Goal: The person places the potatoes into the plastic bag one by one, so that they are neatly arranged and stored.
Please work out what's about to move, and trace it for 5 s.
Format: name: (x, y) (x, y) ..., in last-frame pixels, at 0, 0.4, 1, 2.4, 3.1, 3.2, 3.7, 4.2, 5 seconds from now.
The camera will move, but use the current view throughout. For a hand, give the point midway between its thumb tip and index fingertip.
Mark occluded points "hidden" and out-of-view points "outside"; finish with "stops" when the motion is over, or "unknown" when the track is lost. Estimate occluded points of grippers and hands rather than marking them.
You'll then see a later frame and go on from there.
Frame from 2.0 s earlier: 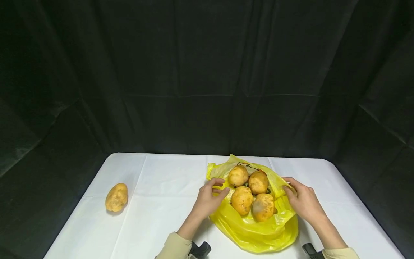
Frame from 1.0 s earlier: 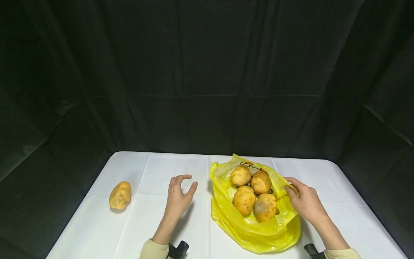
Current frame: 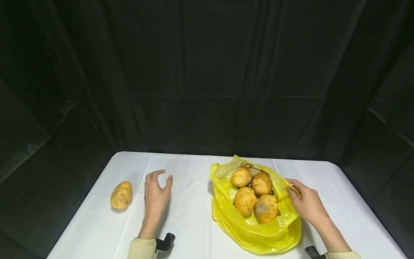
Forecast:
oblong yellow potato: (122, 196) (122, 196) (122, 196) (122, 196) (122, 196) (122, 196) (122, 196) (127, 195) (131, 196)
left hand: (177, 172) (171, 176) (165, 179) (151, 188) (132, 188) (129, 189) (128, 189) (132, 189) (139, 190)

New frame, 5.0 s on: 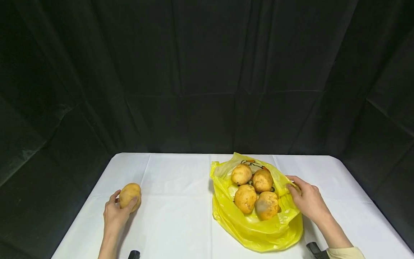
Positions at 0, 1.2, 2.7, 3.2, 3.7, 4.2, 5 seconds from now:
oblong yellow potato: (130, 197) (149, 192) (167, 193) (173, 193) (182, 190) (192, 189) (211, 188)
left hand: (138, 191) (156, 187) (174, 186) (181, 185) (189, 183) (199, 182) (217, 181)

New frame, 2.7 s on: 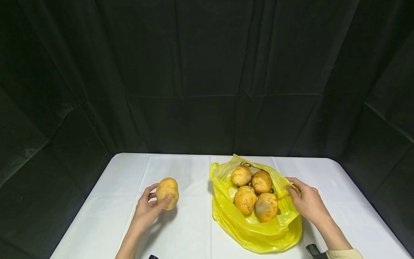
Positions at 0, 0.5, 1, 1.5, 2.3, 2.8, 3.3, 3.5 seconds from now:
oblong yellow potato: (168, 194) (174, 193) (183, 191) (193, 190) (211, 189) (221, 187) (227, 185) (226, 185)
left hand: (175, 187) (182, 186) (190, 184) (199, 183) (217, 182) (226, 180) (232, 178) (232, 178)

